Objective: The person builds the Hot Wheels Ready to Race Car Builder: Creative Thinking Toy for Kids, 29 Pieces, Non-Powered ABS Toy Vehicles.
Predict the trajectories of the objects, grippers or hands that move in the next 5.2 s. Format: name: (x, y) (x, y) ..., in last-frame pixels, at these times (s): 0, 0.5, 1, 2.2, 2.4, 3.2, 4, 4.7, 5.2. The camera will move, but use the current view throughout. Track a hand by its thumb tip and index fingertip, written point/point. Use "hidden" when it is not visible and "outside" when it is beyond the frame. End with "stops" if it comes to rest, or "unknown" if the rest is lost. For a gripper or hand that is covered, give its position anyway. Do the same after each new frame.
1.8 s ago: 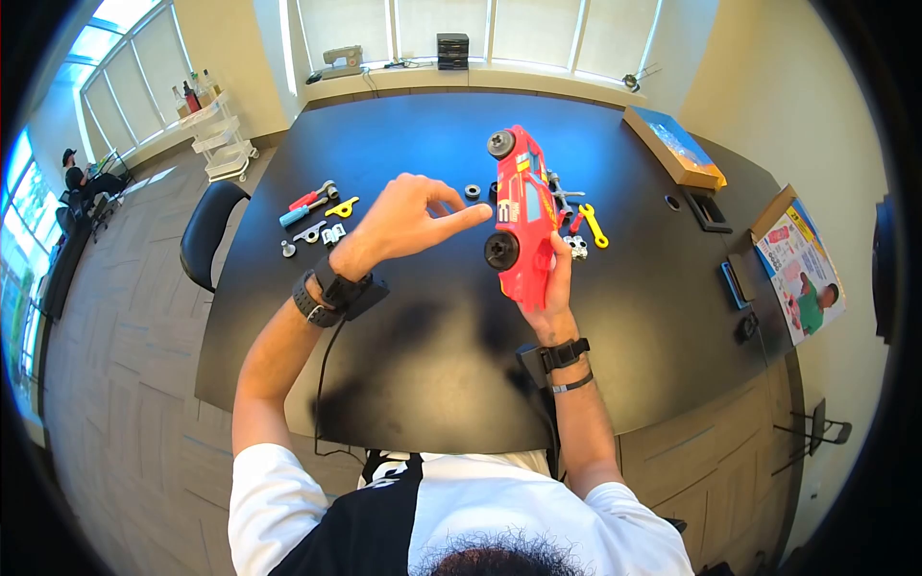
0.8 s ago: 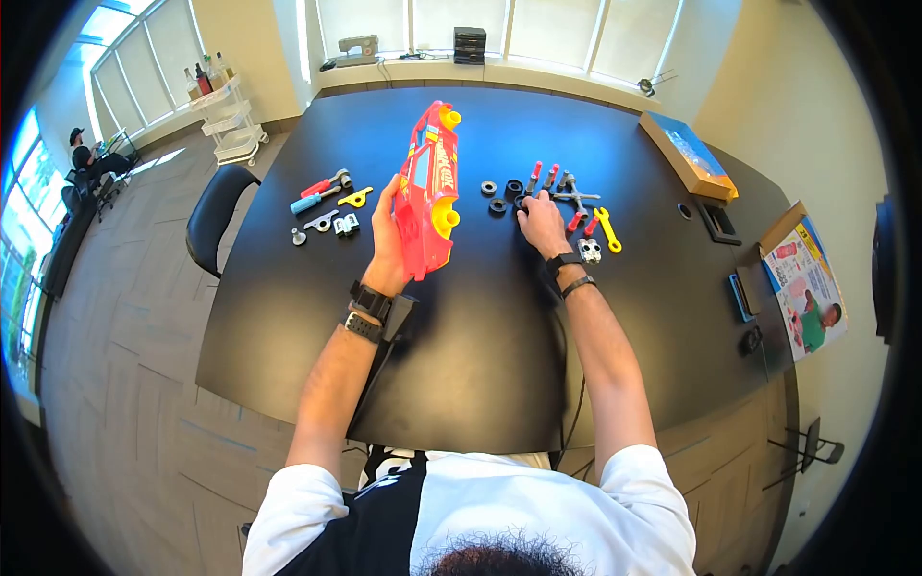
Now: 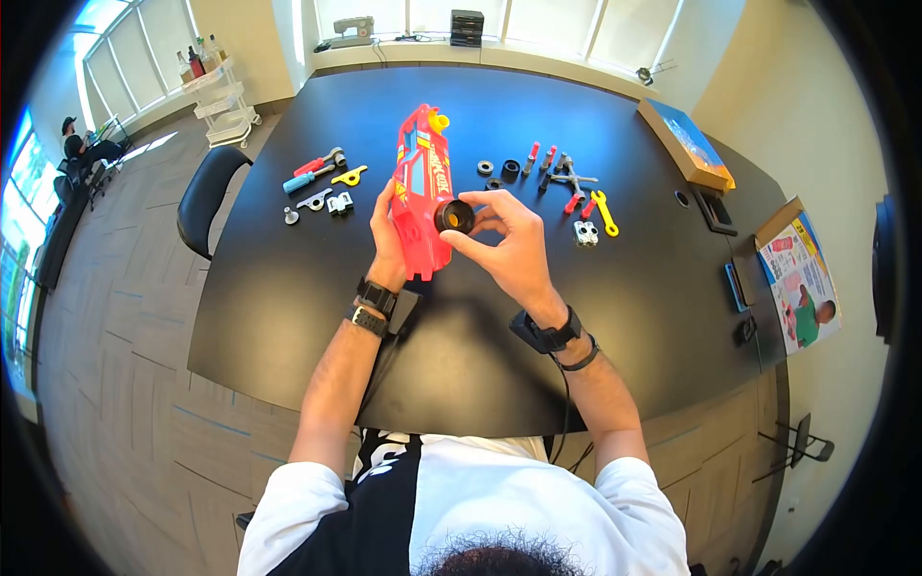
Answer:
black toy tire: (455, 217) (451, 226) (452, 226) (446, 230) stops
black wheel rim ring: (493, 186) (493, 186) (492, 193) (447, 229) stops
right hand: (449, 230)/(460, 194) (506, 180)/(510, 193) (492, 196)/(493, 186) (449, 237)/(450, 212) (444, 237)/(449, 213) (441, 239)/(445, 210) (445, 246)/(443, 210) (446, 246)/(442, 213) (452, 244)/(438, 213)

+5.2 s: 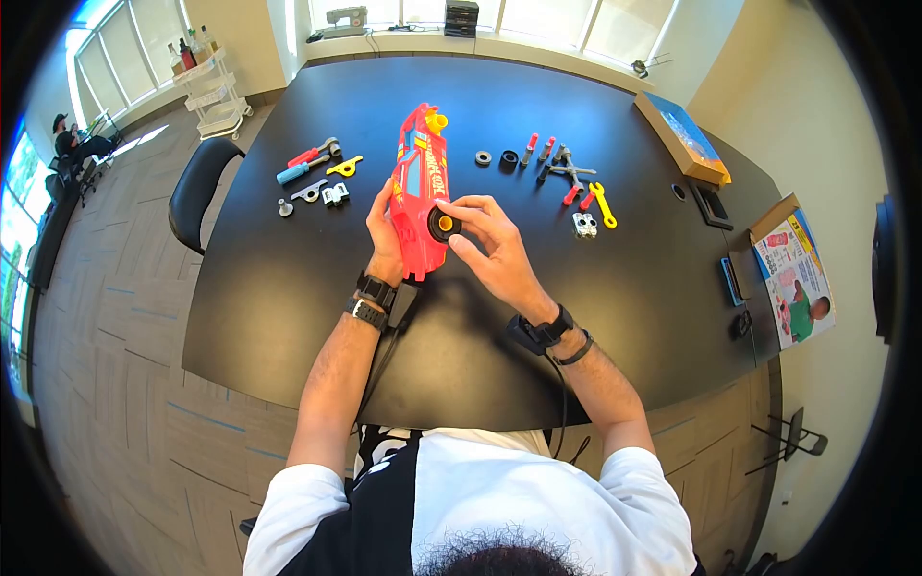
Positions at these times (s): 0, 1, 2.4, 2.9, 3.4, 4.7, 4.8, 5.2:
black toy screw: (542, 174) hidden (450, 220) stops
right hand: (455, 235)/(441, 203) (541, 178)/(540, 174) (477, 219)/(467, 202) (482, 222)/(468, 205) (464, 231)/(458, 215) (505, 172)/(496, 151) (503, 159)/(493, 141) (506, 168)/(508, 161)

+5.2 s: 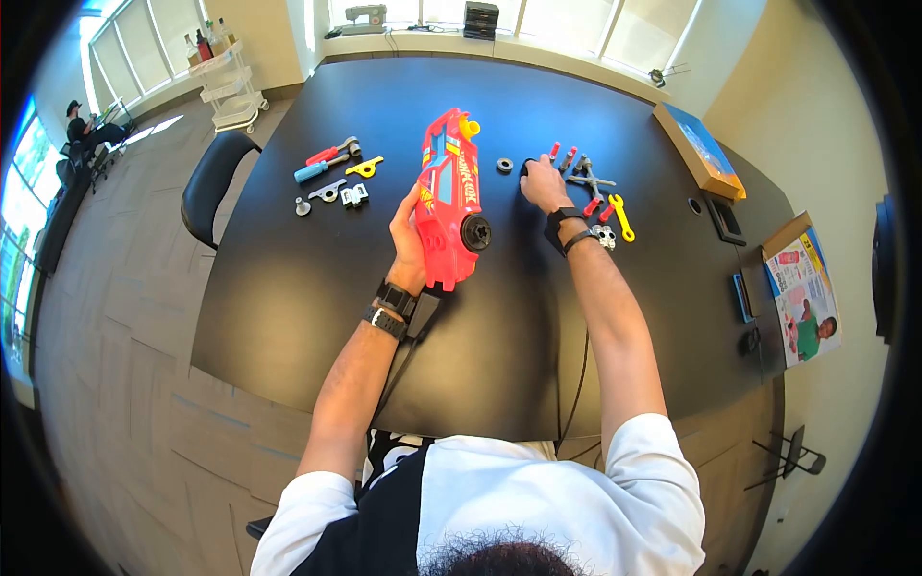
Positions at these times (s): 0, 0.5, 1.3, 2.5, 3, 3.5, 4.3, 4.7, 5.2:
black toy tire: (527, 168) (514, 157) (478, 130) (477, 130) (472, 127) stops
gray wheel rim ring: (504, 166) (504, 166) (504, 166) (482, 127) (475, 125) stops
right hand: (528, 176)/(530, 169) (513, 157)/(521, 143) (524, 107)/(515, 122) (480, 124)/(488, 116) (471, 128)/(485, 120) (479, 133)/(479, 120) (505, 129)/(506, 143) (551, 166)/(544, 160) (520, 122)/(520, 115)

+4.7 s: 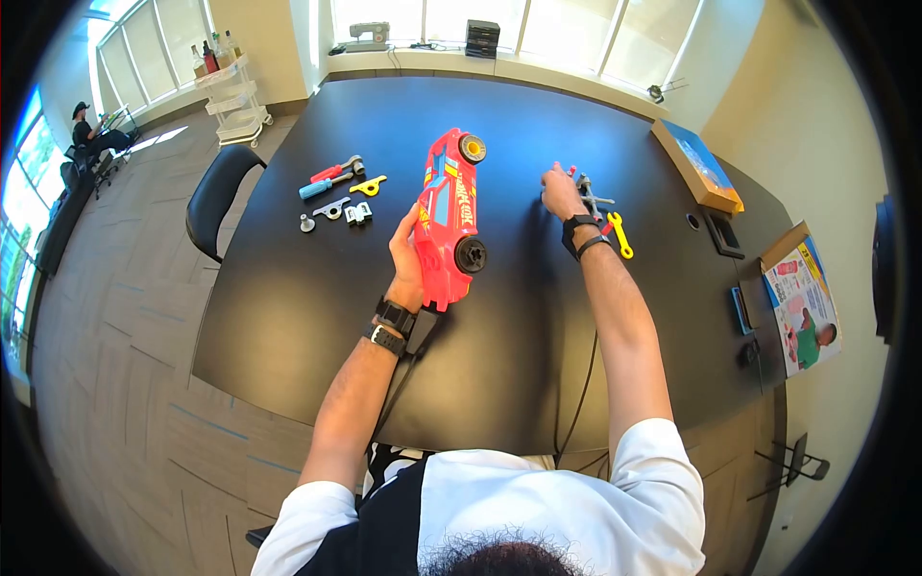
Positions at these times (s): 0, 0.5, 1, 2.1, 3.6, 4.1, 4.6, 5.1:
red toy car body: (447, 219) (448, 219) (450, 221) (460, 226) (461, 223) (460, 196) (450, 207) (456, 207)
black toy tire: (471, 255) (470, 254) (473, 258) (485, 265) (487, 265) hidden hidden hidden
black toy tire: (471, 148) (471, 149) (477, 151) (493, 158) (493, 156) hidden hidden hidden
black wheel rim ring: (473, 255) (473, 254) (476, 258) (487, 265) (490, 265) hidden hidden hidden
gray wheel rim ring: (474, 148) (474, 149) (480, 151) (495, 160) (495, 154) hidden hidden hidden
black toy screw: (475, 255) (476, 255) (479, 259) (490, 267) (493, 267) hidden hidden hidden
silver toy engine block: (604, 256) (604, 256) (604, 256) (604, 256) (604, 256) (604, 256) (577, 245) (544, 232)
left hand: (414, 199)/(449, 194) (413, 201)/(446, 194) (418, 202)/(451, 195) (430, 204)/(463, 197) (426, 202)/(458, 196) (410, 178)/(450, 174) (404, 177)/(466, 174) (415, 180)/(473, 179)
right hand: (550, 185)/(543, 179) (520, 143)/(521, 136) (502, 145)/(506, 136) (517, 152)/(506, 154) (504, 151)/(520, 160) (491, 237)/(496, 212) (579, 236)/(598, 238) (534, 240)/(553, 225)

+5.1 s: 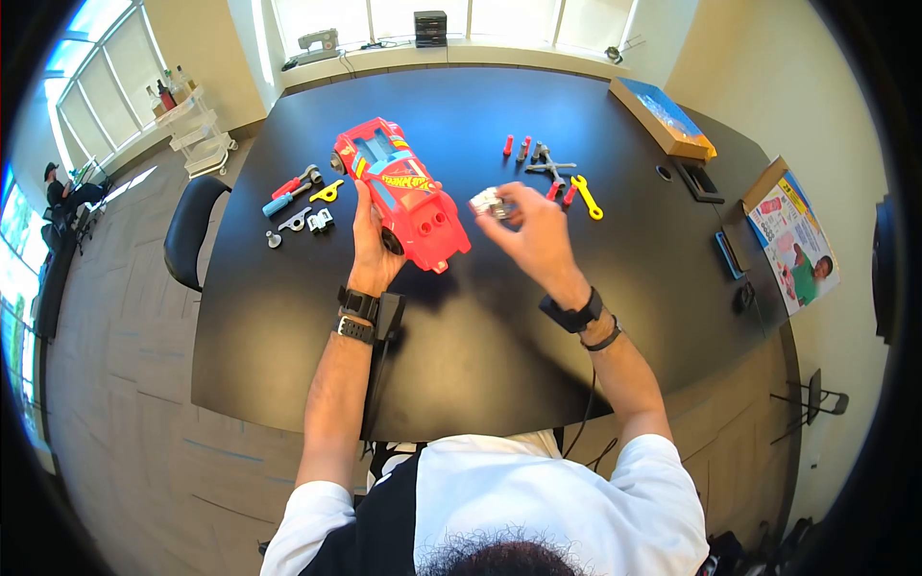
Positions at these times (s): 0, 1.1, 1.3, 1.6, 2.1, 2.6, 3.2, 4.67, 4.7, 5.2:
red toy car body: (402, 194) (407, 205) (410, 208) stops
silver toy engine block: (491, 203) (417, 239) (418, 237) (424, 237) (425, 242) (425, 246) (425, 247) (430, 246) (429, 245) (423, 242)
red toy screw: (553, 190) hidden hidden (448, 194) (412, 242) (421, 249) (422, 250) (423, 251) (422, 250) (416, 245)
red toy screw: (569, 196) (569, 196) (569, 196) (569, 196) (569, 196) (569, 196) (569, 196) (569, 196) (569, 196) (529, 201)
left hand: (356, 175)/(416, 164) (359, 181)/(420, 175) (361, 180)/(415, 177) (364, 180)/(408, 175) (366, 181)/(413, 177) (373, 181)/(410, 183) (373, 181)/(413, 182) stops
right hand: (484, 212)/(502, 195) (541, 191)/(540, 190) (511, 180)/(510, 175) (454, 195)/(450, 176) (419, 255)/(418, 234) (428, 255)/(435, 236) (418, 255)/(444, 240) (440, 212)/(468, 224) (450, 198)/(477, 212) (572, 194)/(572, 196)

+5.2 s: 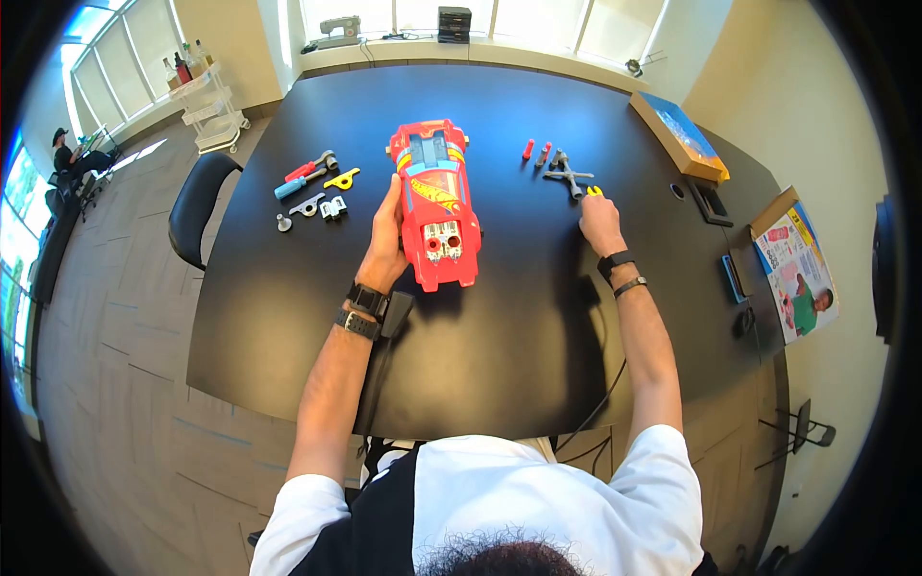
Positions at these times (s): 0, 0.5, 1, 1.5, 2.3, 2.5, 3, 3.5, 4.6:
red toy car body: (435, 203) (438, 204) (436, 202) (439, 203) (442, 204) (442, 204) (448, 203) (467, 185) (467, 193)
silver toy engine block: (442, 240) (445, 241) (445, 240) (447, 242) (448, 245) (450, 245) (451, 245) (481, 211) (476, 225)
red toy screw: (434, 243) (435, 245) (436, 245) (439, 247) (442, 248) (442, 248) (446, 249) (475, 210) (470, 227)
red toy screw: (545, 209) (487, 216) (456, 243) (459, 245) (463, 247) (463, 247) (466, 247) (493, 210) (488, 227)
left hand: (393, 171)/(433, 171) (419, 181)/(441, 178) (416, 179)/(434, 174) (422, 180)/(438, 171) (427, 179)/(441, 172) (428, 180)/(443, 172) (432, 180)/(447, 172) (435, 162)/(457, 177) (338, 213)/(331, 194)
right hand: (587, 204)/(587, 207) (491, 219)/(488, 194) (462, 254)/(478, 237) (457, 251)/(478, 230) (458, 254)/(476, 236) (463, 252)/(479, 234) (466, 250)/(479, 233) (498, 188)/(476, 193) (495, 200)/(479, 200)

